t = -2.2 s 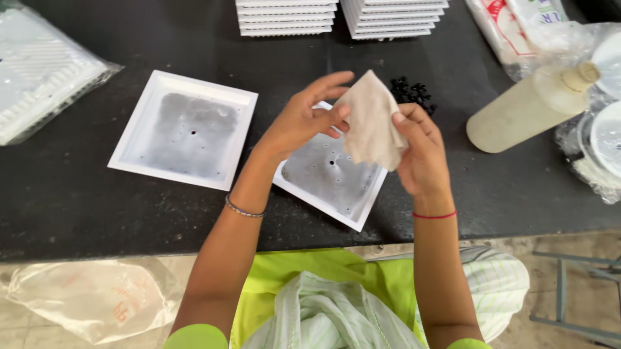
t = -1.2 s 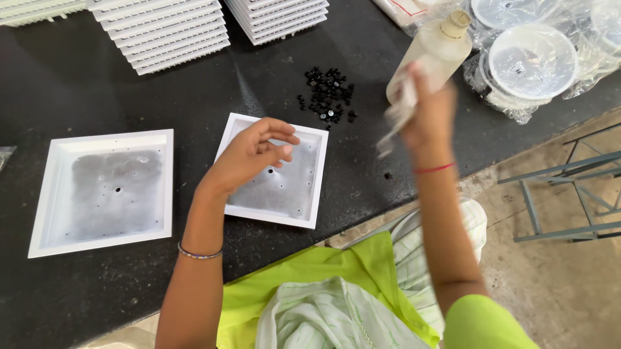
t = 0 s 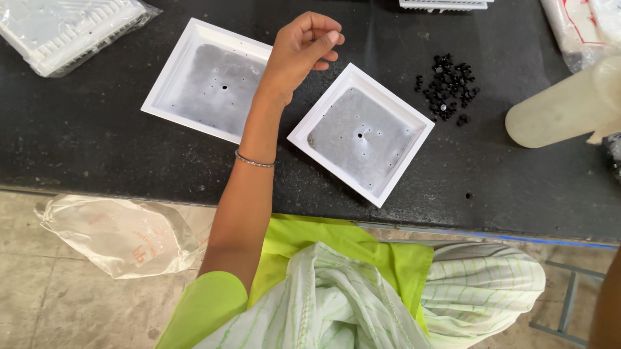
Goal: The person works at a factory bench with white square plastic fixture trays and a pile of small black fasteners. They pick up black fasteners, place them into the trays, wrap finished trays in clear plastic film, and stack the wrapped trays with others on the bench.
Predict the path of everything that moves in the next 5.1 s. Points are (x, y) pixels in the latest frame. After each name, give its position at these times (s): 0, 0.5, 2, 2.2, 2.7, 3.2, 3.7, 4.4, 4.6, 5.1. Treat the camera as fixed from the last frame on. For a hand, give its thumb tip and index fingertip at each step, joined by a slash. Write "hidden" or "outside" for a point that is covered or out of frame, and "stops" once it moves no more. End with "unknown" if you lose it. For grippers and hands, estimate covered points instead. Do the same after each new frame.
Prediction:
off-white wiping cloth: outside outside hidden hidden (361, 69) (349, 80) (352, 78) (352, 76) (350, 76) (363, 77)
translucent plastic bottle: outside outside (583, 96) (567, 100) stops
left hand: (333, 34)/(336, 30) (327, 36)/(328, 29) (318, 38)/(315, 34) (321, 53)/(314, 51) (330, 112)/(323, 102) stops

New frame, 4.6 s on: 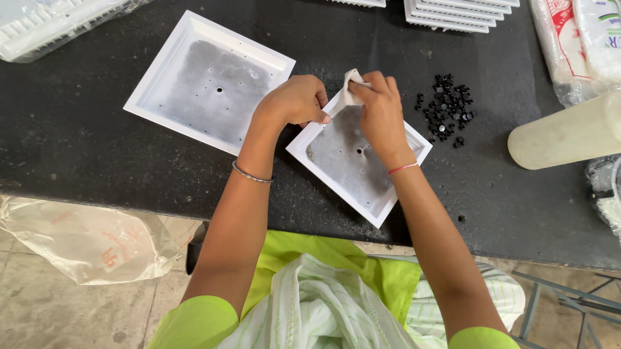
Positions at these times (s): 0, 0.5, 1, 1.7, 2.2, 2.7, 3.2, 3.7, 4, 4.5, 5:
off-white wiping cloth: (352, 87) (364, 90) (356, 84) (321, 126) (364, 80) (351, 80) (297, 166) (362, 216) (388, 200) (394, 200) (428, 151)
left hand: (326, 122)/(320, 112) (327, 121)/(321, 109) (328, 122)/(322, 112) (314, 67)/(305, 70) (319, 69)/(308, 66) (314, 61)/(302, 60) (311, 61)/(300, 58) (318, 65)/(312, 59) (371, 115)/(369, 103) (366, 139)/(363, 128) (364, 169)/(360, 145)
right hand: (368, 103)/(351, 84) (375, 104)/(364, 88) (371, 99)/(356, 84) (346, 134)/(323, 119) (372, 101)/(360, 80) (364, 99)/(348, 79) (314, 180)/(297, 163) (380, 239)/(361, 208) (400, 221)/(390, 191) (404, 220)/(394, 192) (438, 173)/(428, 150)

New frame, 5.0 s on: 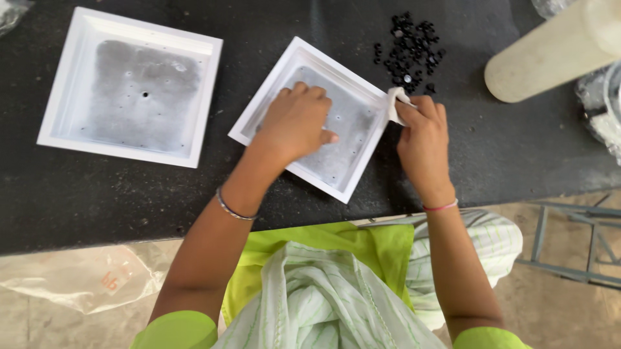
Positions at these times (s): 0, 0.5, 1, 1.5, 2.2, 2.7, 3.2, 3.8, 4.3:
off-white wiping cloth: (397, 105) (338, 59) (308, 42) (306, 43) (294, 41) (450, 55) (470, 112) (454, 95) (470, 71)
left hand: (333, 140)/(323, 115) (352, 149)/(334, 116) (350, 148)/(334, 118) (346, 147)/(329, 118) (334, 146)/(320, 111) (327, 133)/(322, 102) (320, 134)/(321, 102) stops
right hand: (413, 127)/(397, 105) (361, 70)/(336, 60) (330, 52)/(307, 42) (323, 55)/(305, 44) (307, 57)/(298, 52) (457, 77)/(444, 56) (481, 142)/(470, 111) (447, 107)/(459, 86) (464, 84)/(481, 63)

